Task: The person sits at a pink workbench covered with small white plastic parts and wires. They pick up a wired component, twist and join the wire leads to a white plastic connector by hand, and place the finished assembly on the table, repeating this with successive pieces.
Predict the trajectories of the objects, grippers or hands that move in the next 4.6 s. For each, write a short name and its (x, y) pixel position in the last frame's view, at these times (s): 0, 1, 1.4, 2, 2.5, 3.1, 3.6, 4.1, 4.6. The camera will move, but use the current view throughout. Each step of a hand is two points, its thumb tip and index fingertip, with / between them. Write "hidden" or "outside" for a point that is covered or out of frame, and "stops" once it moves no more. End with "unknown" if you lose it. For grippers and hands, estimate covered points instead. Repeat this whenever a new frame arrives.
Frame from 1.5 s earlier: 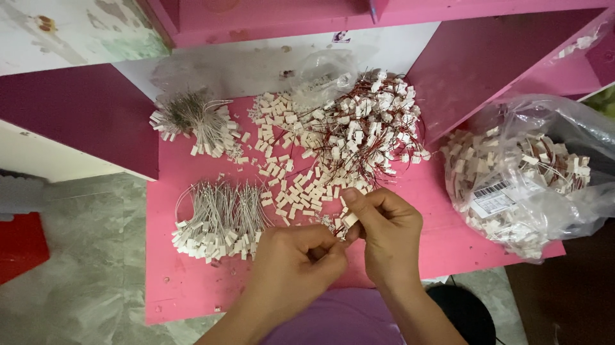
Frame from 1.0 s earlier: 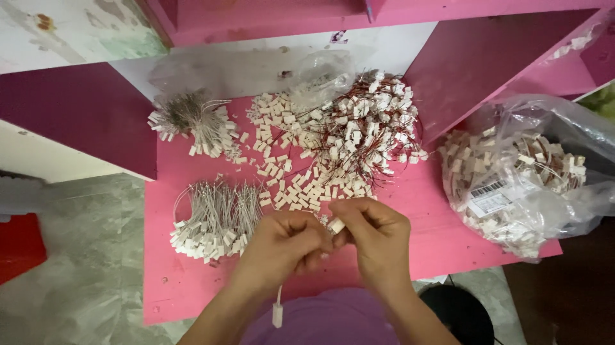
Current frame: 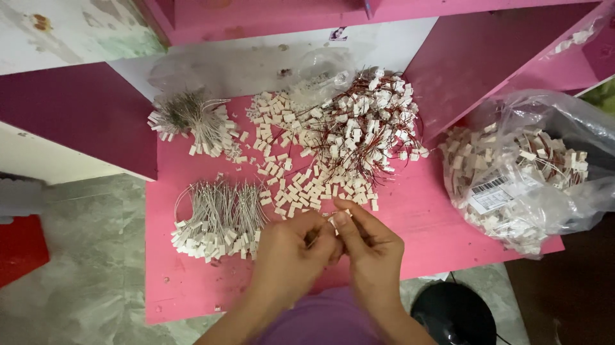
connector assembly with white and red leads: (334, 224) (393, 226) (371, 234) (358, 237) (362, 237) (368, 233) (436, 242) (410, 263) (380, 252)
left hand: (334, 234)/(332, 246) (325, 243)/(324, 239) (321, 233)/(318, 229) (319, 224)/(314, 222) (318, 231)/(318, 225) (318, 227)/(323, 221) (311, 230)/(312, 225) (325, 234)/(326, 229) (362, 228)/(367, 216)
right hand: (340, 217)/(335, 202) (406, 212)/(400, 212) (376, 218)/(372, 222) (357, 221)/(353, 224) (355, 221)/(352, 230) (372, 218)/(367, 222) (438, 223)/(434, 234) (407, 243)/(415, 242) (370, 219)/(360, 220)

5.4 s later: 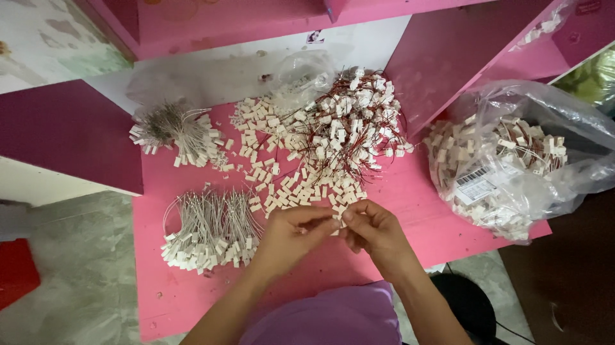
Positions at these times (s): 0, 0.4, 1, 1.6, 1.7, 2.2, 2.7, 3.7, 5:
connector assembly with white and red leads: (341, 224) (338, 216) (392, 233) (406, 222) stops
white component with red wires: hidden hidden hidden hidden hidden (328, 213) (322, 238) (300, 255) (286, 265)
left hand: (334, 225)/(339, 216) (340, 231)/(337, 218) (320, 241)/(319, 233) (320, 236)/(318, 229) (320, 234)/(319, 228) (313, 202)/(318, 209) (316, 213)/(321, 218) (326, 226)/(330, 229) (313, 236)/(314, 240)
right hand: (349, 213)/(344, 220) (350, 207)/(348, 215) (401, 216)/(402, 218) (346, 177)/(351, 175) (343, 177)/(352, 173) (333, 198)/(326, 205) (321, 227)/(312, 232) (343, 208)/(335, 208) (355, 222)/(349, 220)

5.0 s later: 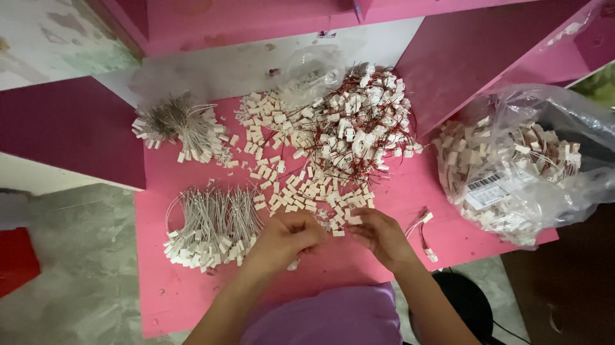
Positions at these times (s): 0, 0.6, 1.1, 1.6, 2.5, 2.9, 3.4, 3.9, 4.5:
white component with red wires: (293, 263) (304, 272) (304, 275) (310, 278) (336, 262) (310, 284) (317, 280) hidden hidden
small white plastic connector: (355, 220) (358, 220) (348, 224) (348, 222) (364, 232) (339, 240) (347, 241) (347, 223) (339, 223)
left hand: (321, 233)/(322, 238) (334, 240)/(330, 249) (329, 233)/(330, 240) (334, 231)/(339, 236) (287, 231)/(289, 225) (329, 224)/(328, 219) (334, 234)/(335, 220) (340, 235)/(338, 221) (330, 231)/(330, 216)
right hand: (361, 218)/(356, 217) (368, 222)/(357, 206) (358, 225)/(348, 214) (355, 225)/(346, 213) (369, 228)/(361, 227) (341, 228)/(338, 236) (348, 227)/(344, 235) (357, 214)/(355, 216) (349, 217)/(350, 218)

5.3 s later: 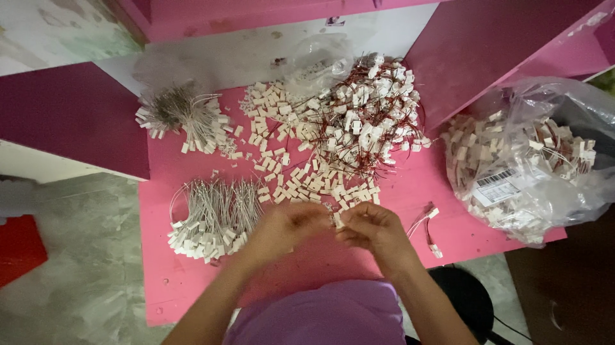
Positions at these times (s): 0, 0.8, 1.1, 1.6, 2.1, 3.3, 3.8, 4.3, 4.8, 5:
white component with red wires: hidden (306, 278) (317, 275) (318, 290) (328, 257) hidden hidden hidden hidden hidden
small white plastic connector: (338, 220) (316, 239) (323, 236) (324, 268) (355, 225) (339, 219) (339, 217) (338, 217) (342, 215) (344, 213)
white wire lead with plug: hidden (298, 215) (310, 213) (303, 220) (299, 267) (282, 284) (286, 284) hidden hidden hidden
left hand: (315, 217)/(317, 204) (293, 219)/(290, 211) (303, 219)/(304, 208) (301, 184)/(306, 184) (331, 216)/(335, 222) (327, 233)/(319, 242) (334, 230)/(333, 236) (331, 225)/(327, 233) (331, 220)/(327, 229) (329, 222)/(331, 229)
right hand: (351, 214)/(348, 217) (314, 219)/(314, 231) (315, 220)/(307, 218) (313, 242)/(307, 237) (349, 198)/(341, 196) (342, 203)/(338, 205) (340, 202)/(334, 206) (339, 202)/(334, 203) (342, 196)/(338, 198) (349, 194)/(339, 205)

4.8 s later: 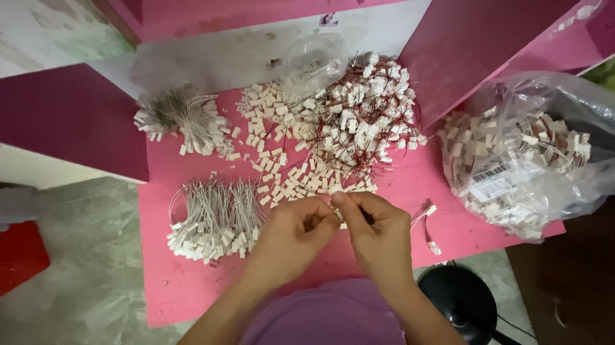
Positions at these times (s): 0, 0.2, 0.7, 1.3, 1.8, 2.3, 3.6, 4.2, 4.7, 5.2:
white component with red wires: hidden hidden hidden (331, 254) hidden hidden (410, 229) stops
small white plastic connector: (339, 216) (341, 215) (338, 215) (346, 236) (352, 218) (350, 213) (432, 209) stops
white wire lead with plug: hidden hidden (310, 230) (324, 246) (331, 219) hidden (410, 212) stops
white component with red wires: hidden hidden hidden hidden hidden hidden (348, 197) (337, 229) (307, 267) (314, 256)
left hand: (328, 222)/(325, 230) (327, 223)/(328, 230) (320, 208)/(324, 211) (310, 221)/(308, 215) (339, 219)/(344, 207) (340, 220)/(345, 207) (334, 196)/(332, 189) (334, 199)/(342, 200) (342, 221)/(350, 225) (344, 229)/(350, 236)
right hand: (339, 197)/(335, 199) (346, 195)/(337, 207) (353, 197)/(343, 207) (348, 218)/(344, 231) (360, 210)/(349, 212) (359, 201)/(356, 204) (347, 204)/(343, 199) (346, 215)/(330, 230) (362, 200)/(355, 202) (354, 205)/(347, 209)

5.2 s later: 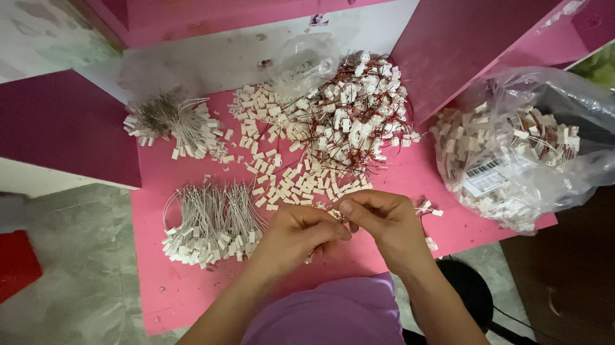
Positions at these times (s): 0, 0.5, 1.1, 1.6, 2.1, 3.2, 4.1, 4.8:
white component with red wires: (309, 257) (294, 252) (298, 262) (310, 264) (313, 268) (312, 270) (301, 261) (334, 245)
small white plastic connector: hidden hidden (335, 217) (345, 206) (348, 208) (342, 211) (337, 221) (359, 212)
left hand: (339, 229)/(345, 236) (310, 219)/(317, 225) (311, 230)/(318, 240) (318, 224)/(326, 235) (322, 232)/(330, 242) (319, 223)/(327, 239) (325, 225)/(329, 237) (297, 209)/(301, 208)
right hand: (347, 205)/(341, 209) (348, 221)/(343, 218) (345, 220)/(334, 208) (356, 210)/(347, 194) (358, 210)/(354, 197) (354, 214)/(344, 203) (348, 224)/(337, 215) (361, 206)/(353, 209)

